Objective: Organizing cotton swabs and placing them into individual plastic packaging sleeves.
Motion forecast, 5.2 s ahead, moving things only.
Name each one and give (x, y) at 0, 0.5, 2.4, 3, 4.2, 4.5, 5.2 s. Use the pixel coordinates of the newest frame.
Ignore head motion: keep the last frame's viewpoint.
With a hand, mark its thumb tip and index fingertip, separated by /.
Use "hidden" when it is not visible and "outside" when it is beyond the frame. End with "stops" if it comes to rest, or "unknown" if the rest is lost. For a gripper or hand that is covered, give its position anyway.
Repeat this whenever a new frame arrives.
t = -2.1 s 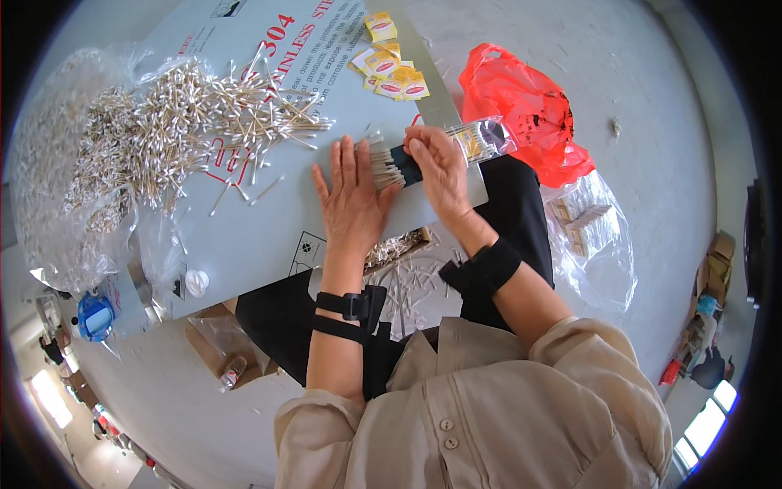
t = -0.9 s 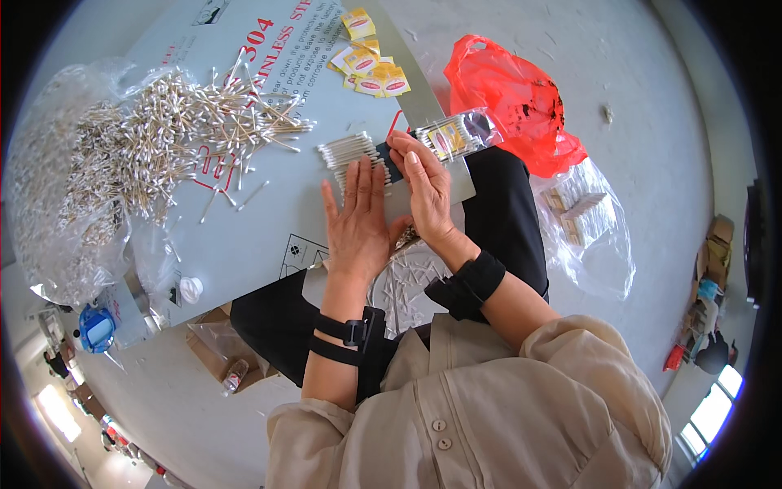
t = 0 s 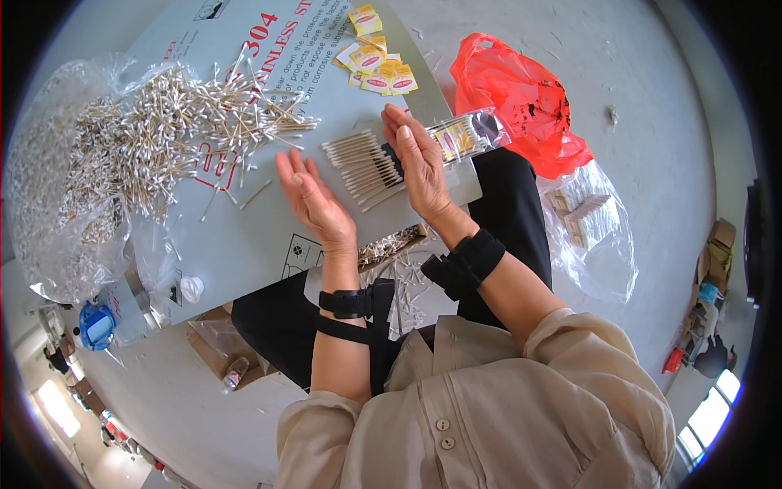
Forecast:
row of cotton swabs: (363, 167) (363, 167) (368, 163) (370, 162) (380, 171) stops
left hand: (297, 176)/(282, 154) (332, 188)/(327, 161) (348, 161)/(339, 160) (387, 186)/(354, 147) (390, 190)/(360, 151) (393, 185)/(357, 148) (386, 184)/(359, 152)
right hand: (403, 127)/(388, 108) (401, 134)/(387, 115) (397, 132)/(385, 118) (399, 132)/(385, 117) (392, 142)/(384, 143) (386, 142)/(384, 138) (385, 140)/(381, 142)

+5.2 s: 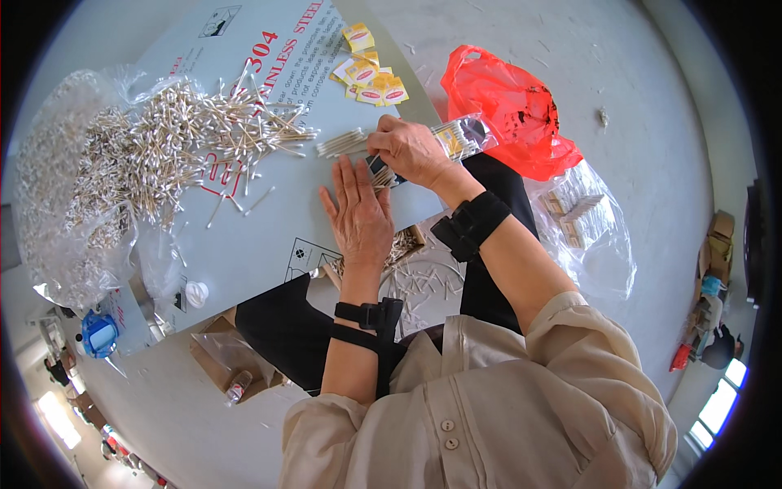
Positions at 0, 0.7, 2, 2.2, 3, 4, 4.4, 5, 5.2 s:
left hand: (383, 191)/(356, 162) (408, 192)/(359, 155) (350, 193)/(346, 164) (364, 197)/(359, 168) (391, 205)/(361, 169) (336, 161)/(315, 142) (361, 164)/(327, 140) (390, 192)/(347, 157) (317, 183)/(304, 159)
right hand: (381, 150)/(377, 151) (386, 143)/(376, 139) (398, 181)/(392, 165) (398, 183)/(393, 171) (399, 177)/(396, 172) (388, 127)/(375, 113) (407, 140)/(391, 123) (420, 157)/(399, 141) (412, 148)/(392, 133)

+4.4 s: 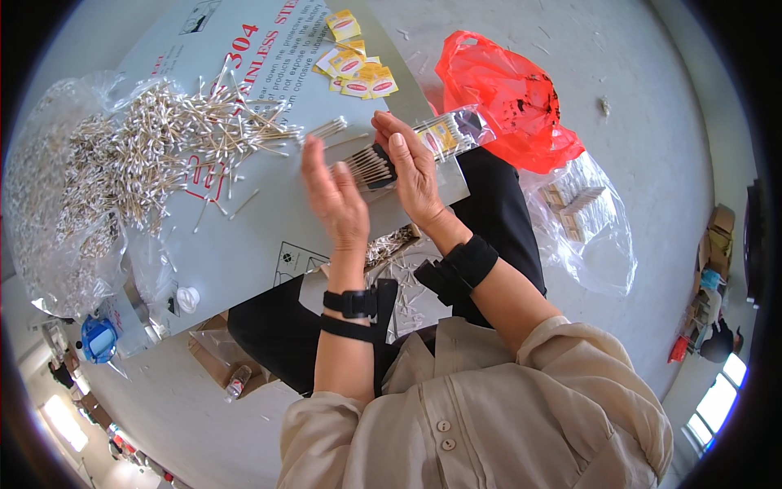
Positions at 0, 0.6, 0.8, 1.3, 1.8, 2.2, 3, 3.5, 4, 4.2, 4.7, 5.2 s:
left hand: (346, 162)/(310, 137) (378, 191)/(332, 155) (300, 184)/(287, 157) (339, 194)/(306, 166) (356, 204)/(325, 169) (339, 204)/(335, 202) (344, 208)/(334, 190) (393, 212)/(344, 169) unknown
right hand: (396, 135)/(379, 116) (410, 154)/(387, 136) (402, 143)/(380, 126) (401, 145)/(389, 126) (401, 173)/(398, 153) (401, 185)/(401, 177) (390, 219)/(379, 187) (403, 190)/(399, 182) (399, 184)/(396, 177) (398, 184)/(394, 177) (396, 174)/(388, 162) (394, 176)/(387, 166)

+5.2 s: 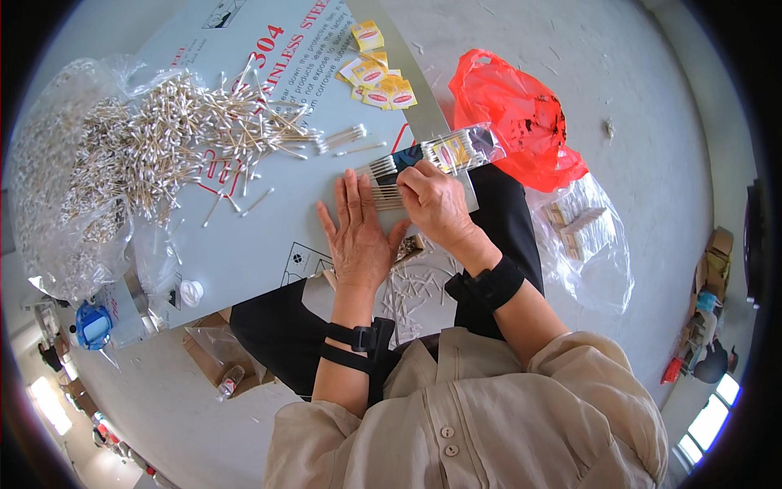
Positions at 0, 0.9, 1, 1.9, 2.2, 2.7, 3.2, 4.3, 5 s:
row of cotton swabs: (382, 183) (381, 186) (382, 187) (384, 176) (397, 171) (416, 163) (421, 163) (425, 160) (419, 165)
dark blue flat card: (407, 159) (407, 159) (407, 159) (407, 159) (407, 159) (407, 159) (407, 159) (407, 159) (428, 158)
right hand: (406, 187)/(400, 176) (399, 195)/(385, 165) (405, 200)/(387, 167) (428, 163)/(428, 122) (435, 170)/(439, 124) unknown

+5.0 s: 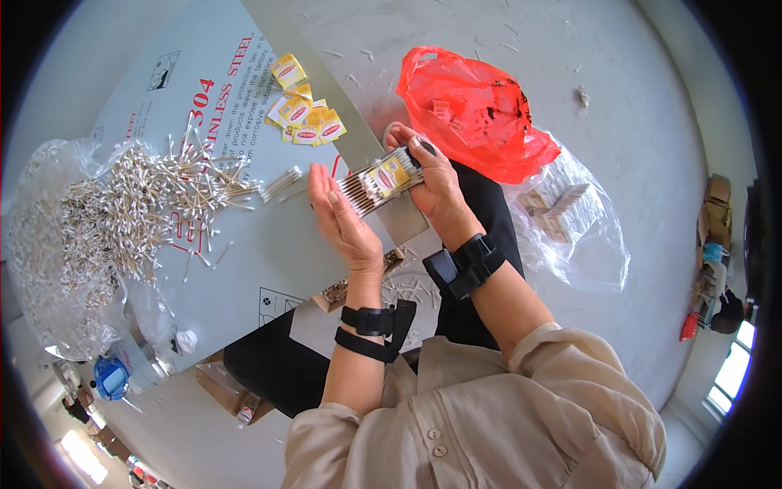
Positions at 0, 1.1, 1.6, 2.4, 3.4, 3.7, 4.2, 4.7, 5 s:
dark blue flat card: (358, 192) (293, 240) stops
loose bunch of cotton swabs: hidden (246, 183) (284, 205) (296, 212) (314, 220) (308, 220) (319, 221) (307, 227) (306, 228)
left hand: (330, 190)/(317, 163) (239, 204)/(229, 180) (280, 205)/(272, 197) (243, 215)/(241, 204) (321, 223)/(279, 194) (311, 232)/(268, 209) (325, 239)/(286, 214) (312, 251)/(267, 222) (300, 252)/(271, 226)
right hand: (412, 135)/(399, 129) (306, 191)/(295, 179) (293, 211)/(279, 187) (321, 213)/(312, 200) (336, 225)/(320, 207) (293, 185)/(290, 177) (281, 186)/(279, 185) (359, 279)/(359, 272) (343, 245)/(334, 228)

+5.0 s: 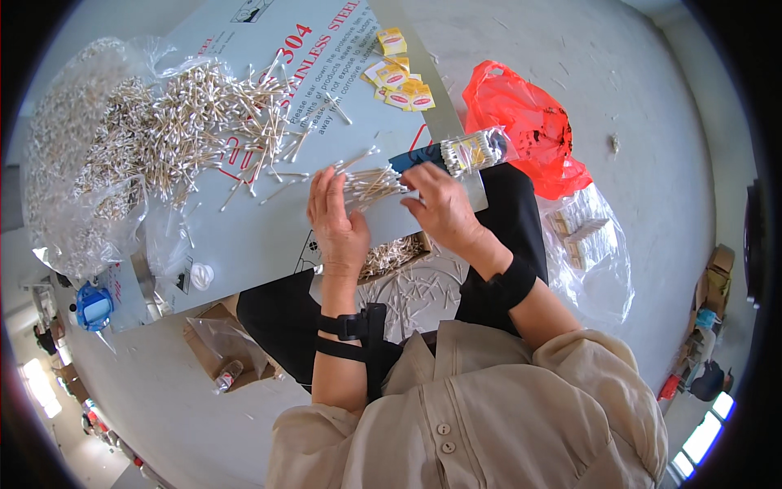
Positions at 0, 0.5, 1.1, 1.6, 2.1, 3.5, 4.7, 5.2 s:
loose bunch of cotton swabs: (374, 185) (387, 183) (383, 189) (382, 178) (372, 173) (352, 170) (373, 167) (384, 163)
left hand: (358, 208)/(341, 174) (396, 215)/(371, 175) (370, 204)/(372, 189) (364, 177)/(362, 168) (381, 211)/(365, 177) (364, 197)/(346, 173) (368, 173)/(359, 143) (399, 178)/(365, 142)
right hand: (405, 209)/(403, 190) (410, 183)/(409, 156) (405, 195)/(408, 188) (410, 191)/(407, 178) (392, 206)/(394, 194) (377, 172)/(368, 159) (384, 164)/(378, 153) (411, 147)/(404, 136)

